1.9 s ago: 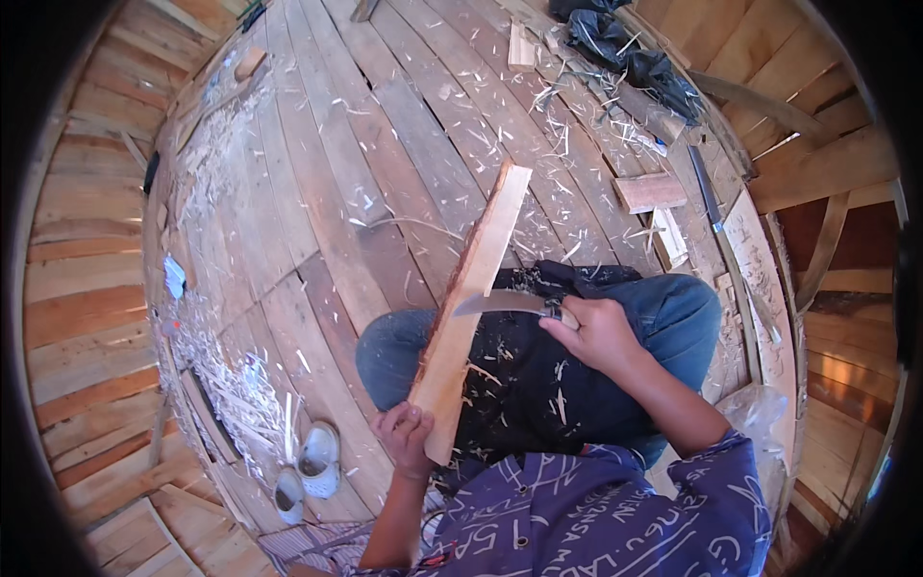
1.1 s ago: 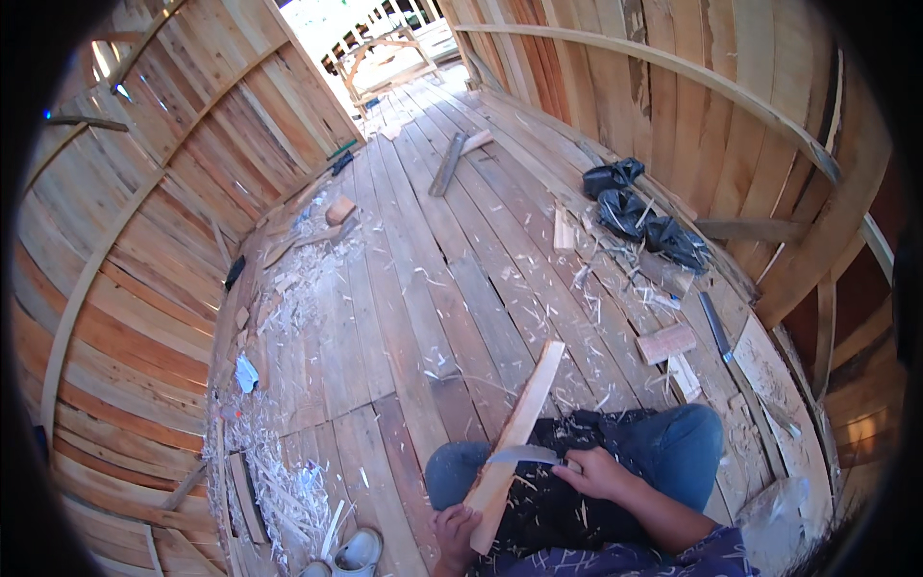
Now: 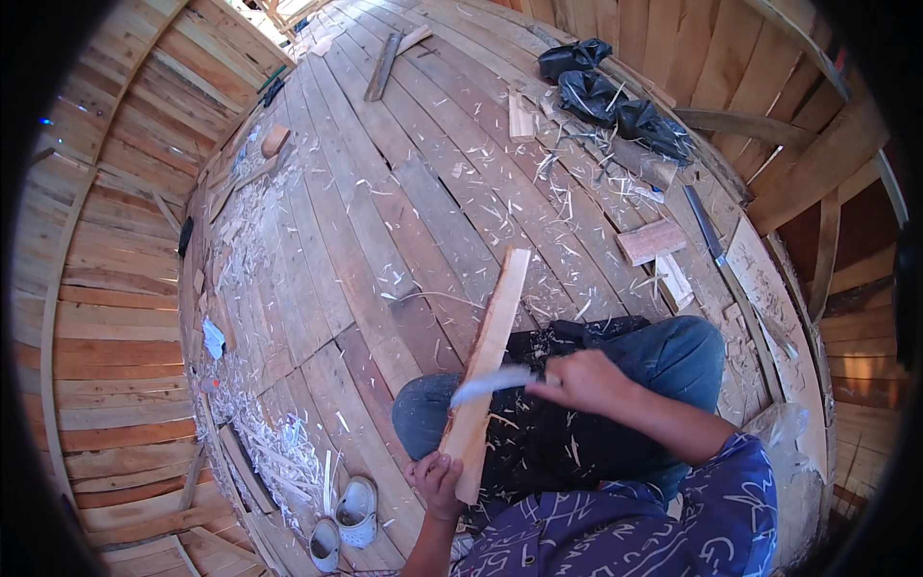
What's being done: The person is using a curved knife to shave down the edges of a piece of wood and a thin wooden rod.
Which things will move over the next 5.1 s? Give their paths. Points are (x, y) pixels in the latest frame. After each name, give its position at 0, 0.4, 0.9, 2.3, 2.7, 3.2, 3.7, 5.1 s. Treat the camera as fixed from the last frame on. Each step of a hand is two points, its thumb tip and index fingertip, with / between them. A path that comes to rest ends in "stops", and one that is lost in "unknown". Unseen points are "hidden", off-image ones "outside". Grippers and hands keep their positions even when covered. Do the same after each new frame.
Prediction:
curved knife with pale handle: (516, 376) (562, 307) (598, 250) (642, 191) (513, 369) (629, 210) (521, 347) (559, 295)
right hand: (535, 383)/(565, 379) (584, 327)/(605, 337) (608, 271)/(623, 294) (639, 212)/(655, 234) (535, 382)/(566, 380) (634, 227)/(642, 259) (535, 359)/(569, 353) (573, 315)/(599, 335)

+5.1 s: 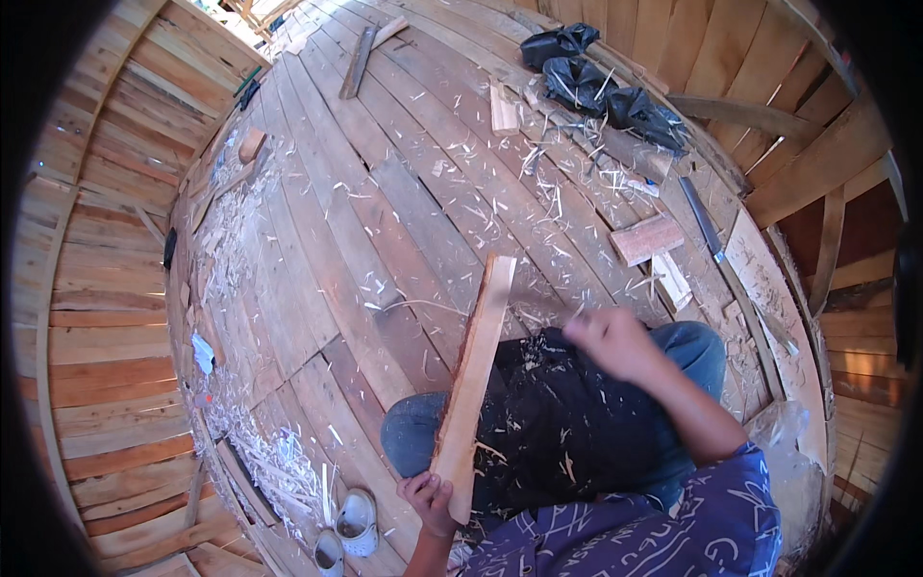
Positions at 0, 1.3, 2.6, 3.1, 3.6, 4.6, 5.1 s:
tapered wooden slat with bark edge: (473, 384) (472, 373) (469, 379) (461, 382) (446, 379) (442, 384) (467, 382)
curved knife with pale handle: (551, 306) (543, 322) (503, 380) (498, 328) (468, 306) (480, 365) (548, 243)
left hand: (449, 486)/(448, 484) (462, 486)/(459, 482) (455, 485)/(444, 477) (455, 480)/(440, 469) stops
right hand: (567, 328)/(595, 347) (567, 360)/(582, 349) (520, 397)/(548, 384) (517, 352)/(546, 337) (494, 325)/(527, 314) (500, 376)/(530, 346) (564, 275)/(582, 299)

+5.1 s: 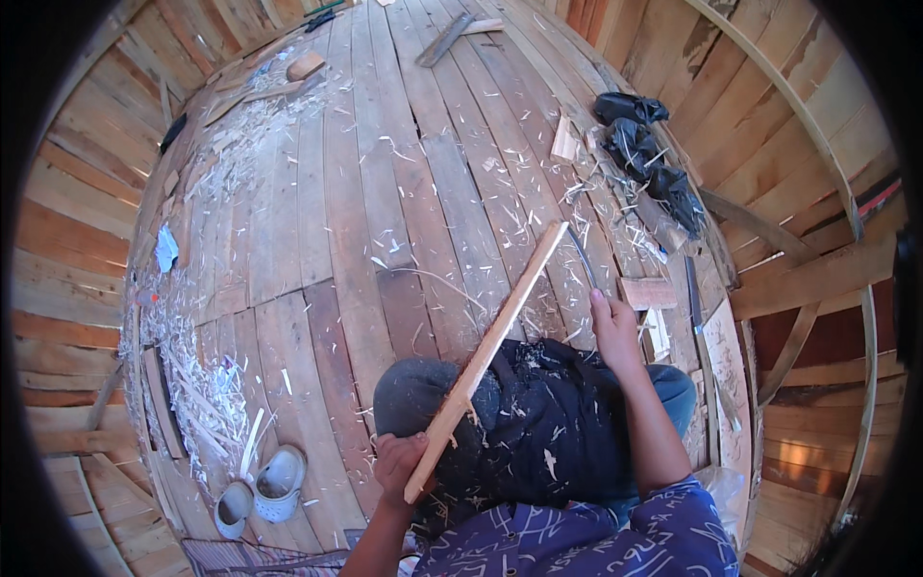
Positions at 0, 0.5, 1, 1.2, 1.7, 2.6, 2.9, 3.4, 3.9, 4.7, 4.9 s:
tapered wooden slat with bark edge: (480, 361) (464, 355) (454, 360) (459, 355) (456, 352) (441, 354) (448, 382) (444, 389) (464, 383) (458, 385) (450, 383)
curved knife with pale handle: (586, 264) (502, 346) (509, 299) (620, 209) (497, 351) (559, 285) (486, 375) (500, 377) (574, 258) (500, 361) (492, 344)
left hand: (429, 452)/(425, 444) (424, 453)/(420, 441) (424, 450)/(419, 437) (424, 449)/(419, 438) (419, 454)/(412, 441) (399, 461)/(392, 449) (405, 486)/(393, 469) (411, 490)/(415, 485) (426, 490)/(419, 476) (428, 487)/(423, 475) (425, 483)/(416, 472)
right hand: (593, 294)/(594, 321) (521, 369)/(546, 378) (534, 300)/(557, 311) (621, 240)/(630, 267) (518, 369)/(544, 373) (571, 309)/(579, 329) (508, 393)/(539, 395) (521, 395)/(551, 397) (586, 267)/(598, 288) (519, 378)/(551, 381) (508, 357)/(538, 347)

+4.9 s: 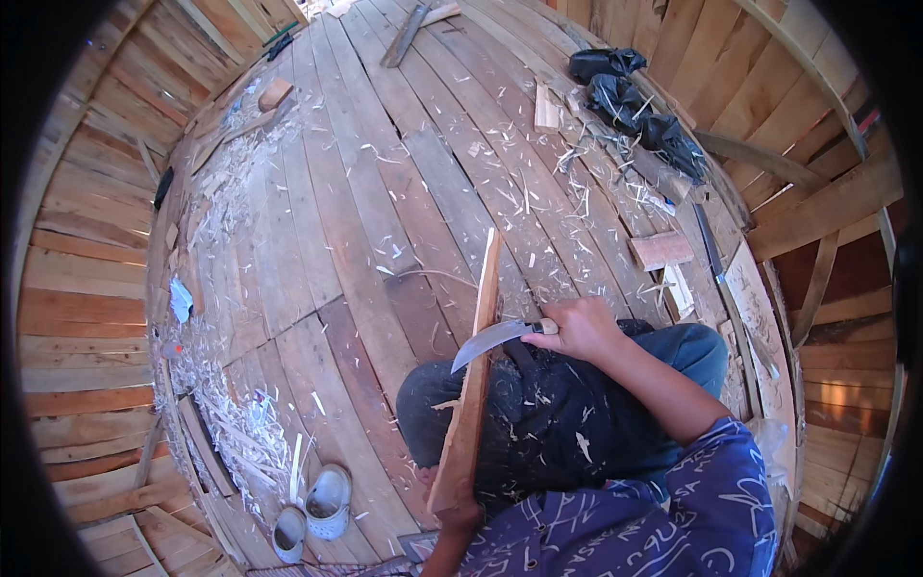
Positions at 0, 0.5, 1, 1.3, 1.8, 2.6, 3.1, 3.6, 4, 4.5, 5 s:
tapered wooden slat with bark edge: (475, 375) (484, 370) (526, 380) (528, 381) (525, 381) (532, 380) (536, 382) (534, 380) (519, 382) stops
curved knife with pale handle: (508, 330) (583, 254) (584, 373) (589, 388) (586, 373) (578, 370) (673, 215) (576, 355) (588, 291) (589, 325) (568, 336)
left hand: (465, 479)/(455, 469) (465, 480)/(457, 469) (480, 480)/(483, 471) (489, 489)/(486, 473) (494, 491)/(491, 472) (493, 490)/(493, 475) (494, 493)/(499, 476) (489, 489)/(492, 477) (493, 488)/(495, 469) (479, 485)/(483, 476) (491, 490)/(495, 472)
right hand: (525, 341)/(556, 325) (598, 279)/(615, 299) (610, 391)/(643, 393) (613, 404)/(648, 403) (604, 384)/(640, 379) (598, 384)/(632, 380) (671, 225)/(687, 247) (599, 371)/(633, 369) (595, 282)/(624, 288) (611, 342)/(637, 348) (590, 345)/(622, 335)

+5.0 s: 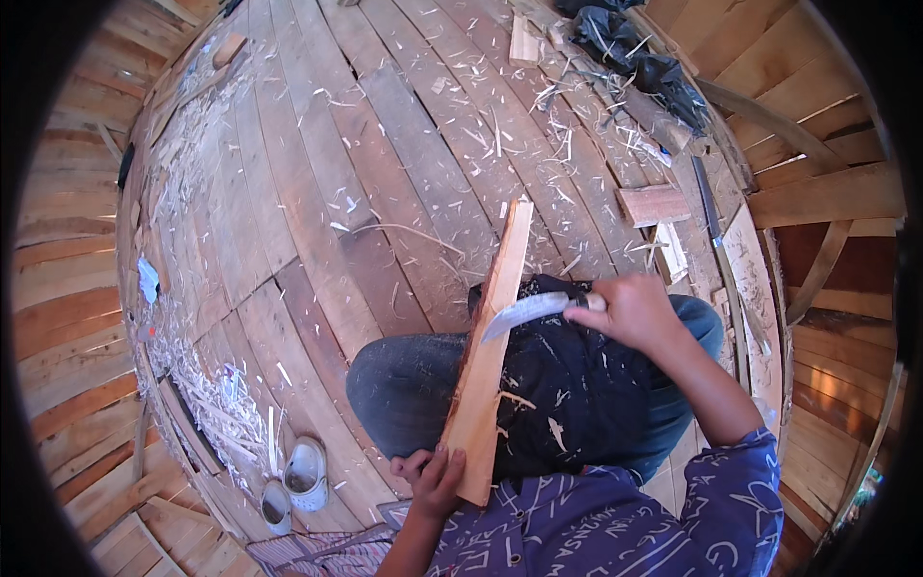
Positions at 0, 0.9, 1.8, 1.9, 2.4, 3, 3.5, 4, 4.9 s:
curved knife with pale handle: (542, 304) (544, 297) (577, 289) (557, 298) (522, 336) (672, 240) (579, 275) (544, 319) (689, 225)
left hand: (459, 470)/(461, 454) (455, 468)/(455, 457) (437, 455)/(424, 451) (427, 452)/(418, 451) (431, 451)/(421, 446) (430, 447)/(424, 446) (438, 445)/(430, 445) (440, 450)/(429, 453) (447, 447)/(437, 450)
right hand: (567, 317)/(606, 305) (571, 316)/(605, 313) (594, 326)/(611, 315) (580, 343)/(598, 323) (559, 365)/(569, 351) (685, 284)/(691, 289) (601, 283)/(623, 276) (575, 354)/(596, 343) (709, 269)/(712, 270)

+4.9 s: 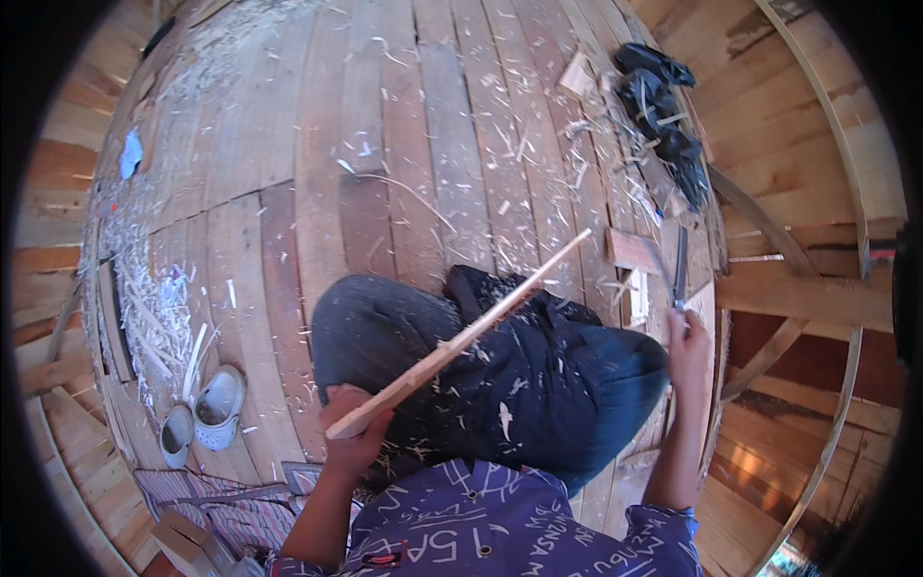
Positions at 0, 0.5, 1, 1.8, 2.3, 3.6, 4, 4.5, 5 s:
curved knife with pale handle: (665, 271) (541, 299) (533, 311) (563, 316) (560, 289) (516, 330) (562, 284) (535, 285) (537, 286)
left hand: (391, 408)/(379, 410) (394, 413)/(379, 408) (397, 412)/(388, 405) (393, 418)/(389, 407) (396, 418)/(393, 405) (377, 428)/(380, 409) (382, 435)/(380, 404) (302, 450)/(267, 472) (414, 465)/(447, 434)
right hand: (673, 312)/(673, 316) (563, 336)/(583, 340) (559, 352)/(577, 353) (578, 359)/(598, 364) (578, 326)/(599, 333) (535, 366)/(559, 366) (565, 327)/(572, 343) (539, 324)/(539, 343) (542, 324)/(536, 342)

